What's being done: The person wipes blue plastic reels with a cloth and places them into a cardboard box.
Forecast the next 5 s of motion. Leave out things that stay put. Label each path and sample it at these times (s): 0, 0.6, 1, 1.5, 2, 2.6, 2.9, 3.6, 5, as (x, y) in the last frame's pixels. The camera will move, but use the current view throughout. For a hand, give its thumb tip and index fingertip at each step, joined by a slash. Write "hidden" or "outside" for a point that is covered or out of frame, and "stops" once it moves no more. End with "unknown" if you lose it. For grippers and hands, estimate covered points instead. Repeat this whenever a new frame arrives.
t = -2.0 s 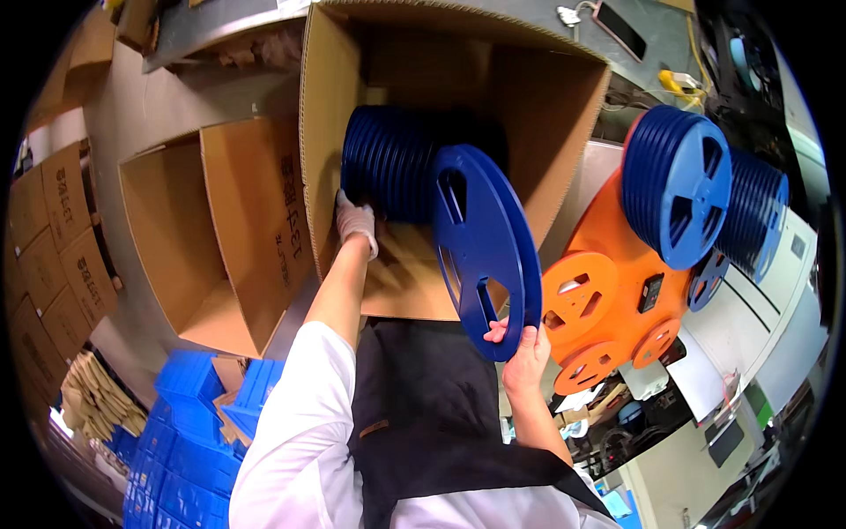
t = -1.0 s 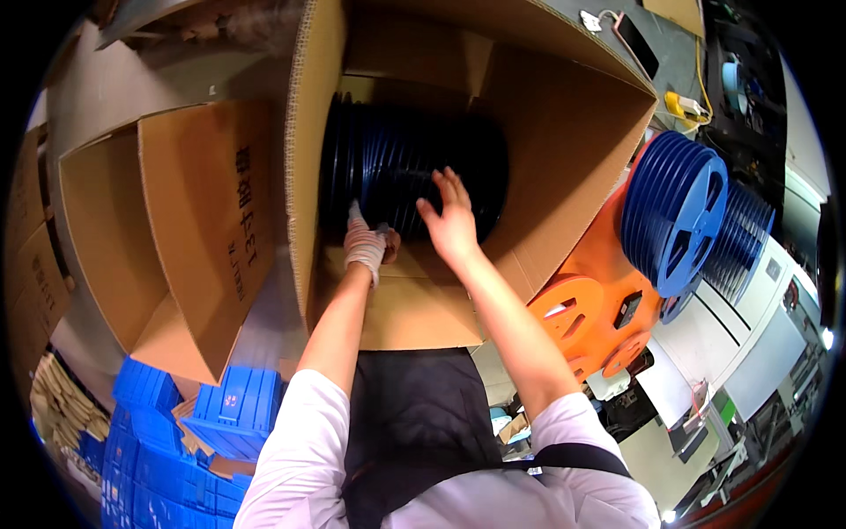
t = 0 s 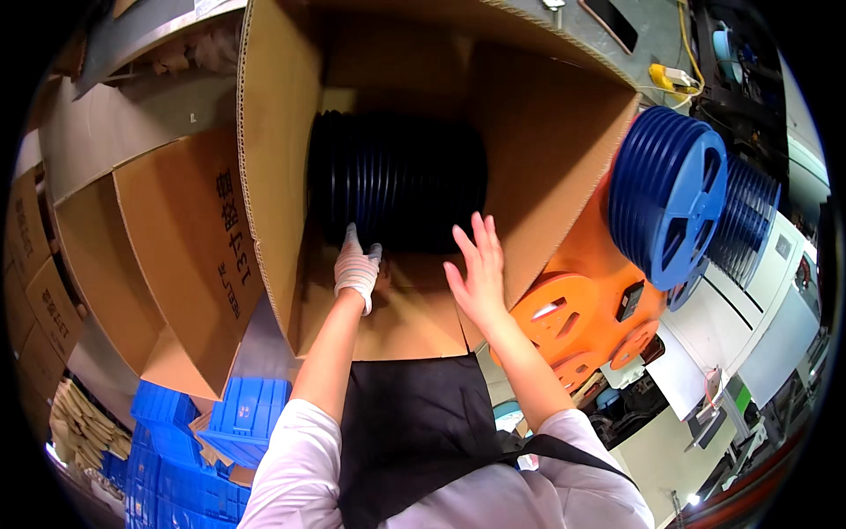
brown wiping cloth: (382, 274) (355, 324) (383, 307) (684, 395) (638, 459) (691, 431) (647, 450) hidden hidden
blue plastic reel: (691, 208) (666, 193) (691, 206) (589, 339) (570, 392) (560, 401) (563, 406) (598, 396) (289, 218)
blue plastic reel: hidden hidden (719, 234) hidden hidden hidden hidden hidden (600, 422)
left hand: (379, 247)/(348, 225) (350, 366)/(333, 334) (364, 340)/(359, 327) (566, 438)/(646, 422) (567, 465)/(639, 459) (616, 461)/(672, 441) (577, 472)/(625, 455) (417, 473)/(474, 476) (318, 295)/(289, 268)
right hand: (452, 266)/(460, 227) (600, 231)/(630, 216) (694, 284)/(699, 284) (668, 420)/(651, 429) (657, 469)/(626, 476) (656, 479)/(622, 481) (656, 480)/(623, 484) (695, 447)/(670, 452) (657, 435)/(639, 412)

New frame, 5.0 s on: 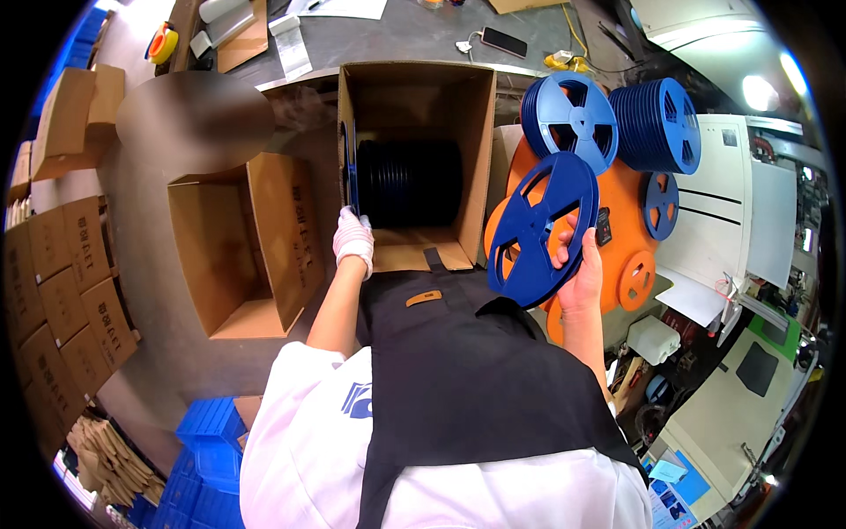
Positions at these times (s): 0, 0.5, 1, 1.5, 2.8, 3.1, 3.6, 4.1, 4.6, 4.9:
brown wiping cloth: hidden (368, 191) (456, 175) (430, 201) (362, 244) (355, 240) (421, 202) (396, 234) (379, 251) (388, 259)
blue plastic reel: (542, 230) (537, 193) (498, 228) (535, 197) (396, 183) (352, 187) (420, 159) hidden hidden hidden
left hand: (363, 220)/(346, 208) (352, 191)/(356, 164) (483, 238)/(490, 204) (445, 281)/(455, 249) (334, 244)/(336, 237) (341, 247)/(334, 242) (411, 208)/(407, 198) (387, 242)/(382, 232) (378, 255)/(370, 244) (394, 280)/(386, 267)
right hand: (596, 229)/(572, 219) (635, 253)/(612, 242) (606, 252)/(579, 268) (655, 225)/(632, 229) (480, 230)/(476, 226) (429, 214)/(450, 201) (417, 219)/(421, 207) (438, 208)/(438, 203) (420, 204)/(432, 179) (355, 182)/(361, 172)

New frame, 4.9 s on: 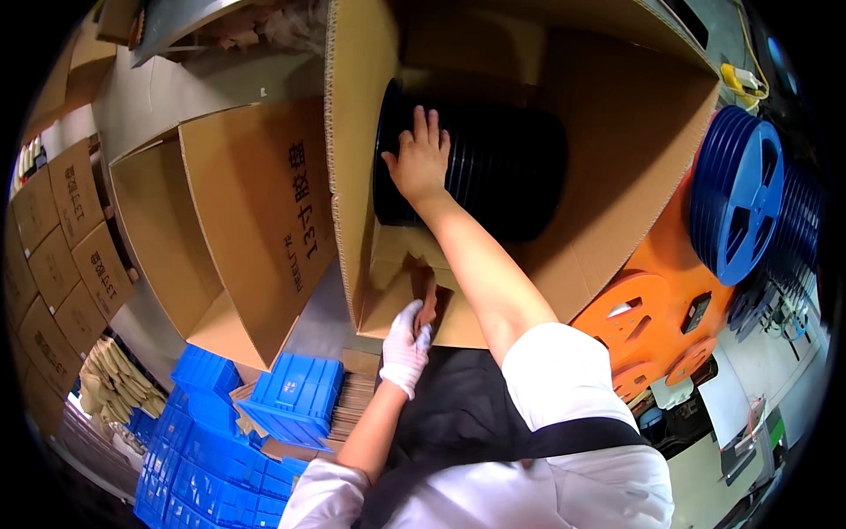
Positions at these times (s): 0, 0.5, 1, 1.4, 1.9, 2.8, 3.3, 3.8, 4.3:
brown wiping cloth: (423, 291) (439, 334) (437, 322) (428, 322) (424, 316) (428, 313) (416, 326) (452, 334) (708, 456)
blue plastic reel: (751, 201) (751, 201) (751, 201) (751, 201) (751, 201) (751, 201) (730, 183) (749, 296) (654, 482)
stack of blue plastic reels: (728, 193) (728, 193) (728, 193) (728, 193) (728, 193) (728, 193) (720, 174) (763, 305) (660, 476)
left hand: (425, 327)/(417, 304) (434, 367)/(428, 343) (425, 364)/(424, 342) (417, 358)/(416, 335) (417, 354)/(413, 332) (419, 342)/(410, 321) (411, 352)/(409, 337) (448, 336)/(448, 314) (611, 500)/(667, 493)
right hand: (389, 156)/(402, 141) (394, 224)/(409, 204) (409, 212)/(424, 164) (515, 212)/(541, 189) (524, 237)/(539, 232) (523, 259)/(536, 224) (657, 197)/(677, 175) (761, 337)/(757, 319) (691, 521)/(676, 518)

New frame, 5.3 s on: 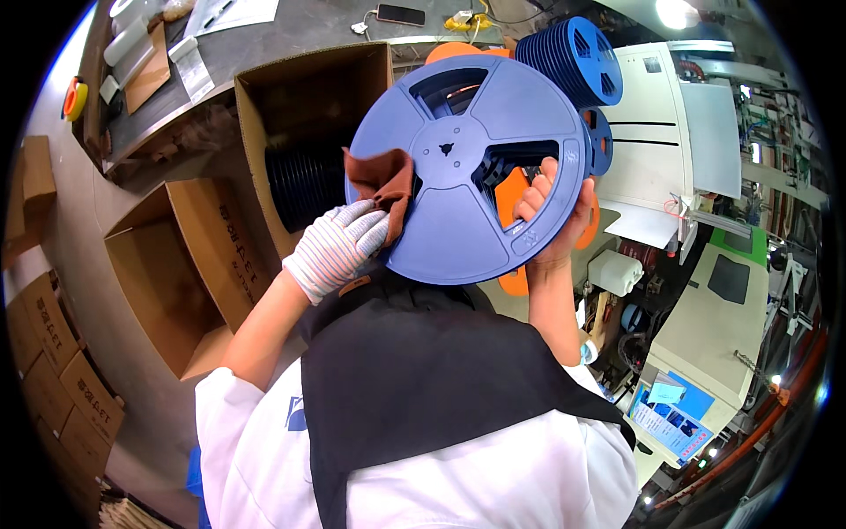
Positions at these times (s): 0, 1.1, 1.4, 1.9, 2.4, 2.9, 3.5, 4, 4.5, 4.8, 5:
brown wiping cloth: (381, 183) (307, 209) (337, 165) (348, 153) (345, 146) (313, 200) (415, 138) (364, 211) (339, 239) (299, 244) (303, 238)
blue plastic reel: (460, 164) (331, 159) (335, 139) (348, 130) (359, 144) hidden hidden hidden hidden hidden hidden
blue plastic reel: hidden (493, 209) (496, 221) (504, 237) (507, 230) (494, 201) (463, 205) (479, 183) (371, 161) (346, 163) (348, 162)
blue plastic reel: hidden hidden hidden hidden hidden hidden hidden hidden (505, 188) (499, 205) (496, 207)
stack of blue plastic reels: (468, 169) (499, 211) (503, 224) (509, 240) (512, 234) (502, 206) (469, 208) (480, 193) (516, 191) (507, 209) (503, 211)
left hand: (374, 256)/(385, 223) (291, 211)/(292, 200) (328, 163)/(325, 164) (350, 148)/(345, 146) (350, 155)/(342, 151) (325, 205)/(315, 192) (443, 210)/(450, 184) (372, 260)/(383, 228) (333, 238)/(336, 227) (289, 231)/(304, 220) (292, 226)/(304, 215)
right hand: (595, 181)/(563, 185) (563, 204)/(543, 206) (557, 224)/(538, 225) (557, 246)/(541, 245) (555, 240)/(539, 240) (575, 221)/(550, 226) (586, 240)/(547, 250) (601, 209)/(570, 213) (567, 173)/(532, 176) (578, 203)/(551, 205) (575, 207)/(548, 209)

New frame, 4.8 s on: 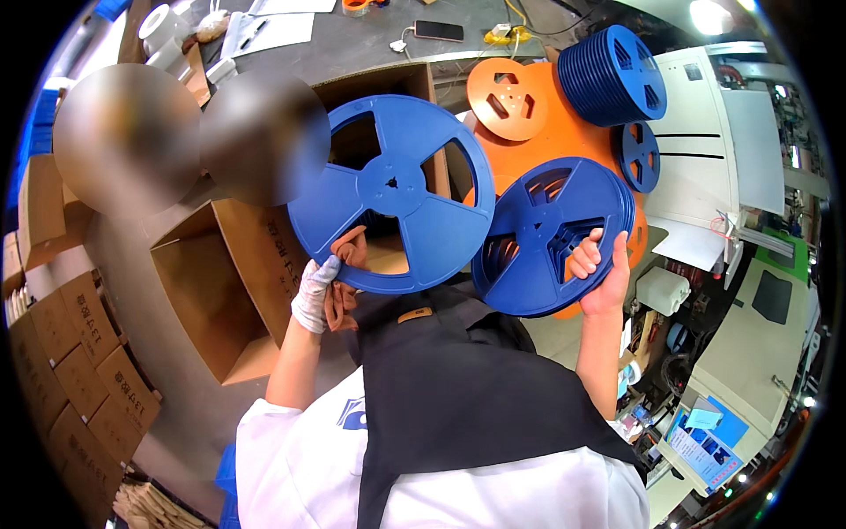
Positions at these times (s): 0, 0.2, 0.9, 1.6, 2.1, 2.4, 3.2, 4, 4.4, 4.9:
brown wiping cloth: (345, 271) (348, 266) (365, 262) (468, 253) (349, 245) (383, 308) (368, 223) (390, 211) (366, 162) (483, 186)
blue plastic reel: (391, 190) (393, 190) (444, 207) (494, 247) (476, 237) (483, 228) (368, 158) hidden hidden hidden
blue plastic reel: (546, 235) (542, 237) (553, 226) hidden hidden hidden (520, 255) (541, 240) (516, 213) (486, 223)
stack of blue plastic reels: (554, 237) (550, 239) (566, 232) (554, 226) (555, 232) (550, 236) (531, 258) (548, 243) (520, 216) (491, 226)
left hand: (334, 259)/(350, 246) (338, 255)/(350, 241) (348, 246)/(364, 232) (443, 286)/(464, 267) (358, 256)/(366, 242) (383, 278)/(393, 258) (359, 182)/(360, 181) (390, 194)/(382, 183) (382, 199)/(377, 191) (499, 245)/(502, 227)
right hand: (626, 233)/(598, 236) (622, 237)/(595, 240) (588, 249)/(559, 226) (574, 284)/(558, 228) (576, 284)/(566, 228) (580, 274)/(574, 222) (560, 264)/(541, 261) (608, 275)/(577, 264) (628, 263)/(601, 265) (611, 261)/(569, 277)

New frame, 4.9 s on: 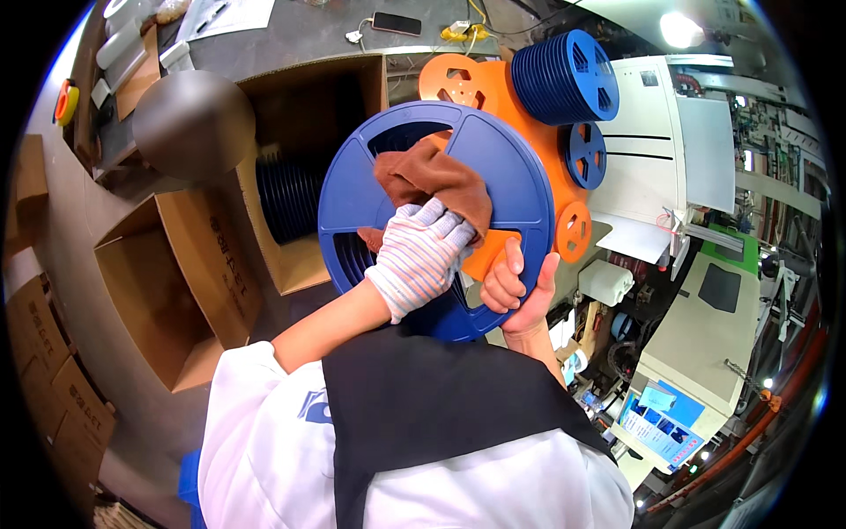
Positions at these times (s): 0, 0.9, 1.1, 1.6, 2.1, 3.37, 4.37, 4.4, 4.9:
brown wiping cloth: (434, 181) (350, 238) (355, 238) (363, 234) (363, 250) (355, 261) (315, 221) (319, 216) (337, 191)
blue plastic reel: (436, 218) (444, 223) (449, 207) (456, 193) (452, 196) (449, 212) (312, 172) (316, 168) (334, 148)
stack of blue plastic reels: (442, 221) (447, 228) (453, 213) (469, 196) (458, 198) (497, 190) (491, 259) (490, 261) (496, 267)
left hand: (448, 241)/(452, 223) (347, 272)/(345, 261) (360, 296)/(366, 273) (367, 297)/(369, 277) (375, 308)/(385, 293) (361, 310)/(370, 292) (306, 207)/(309, 201) (310, 201)/(313, 194) (327, 172)/(328, 168)
right hand: (562, 256)/(520, 272) (574, 240)/(541, 247) (579, 213)/(547, 219) (583, 170)/(521, 160) (588, 208)/(551, 198) (571, 172)/(518, 166) (535, 262)/(508, 260) (534, 265)/(508, 263) (530, 275)/(504, 272)

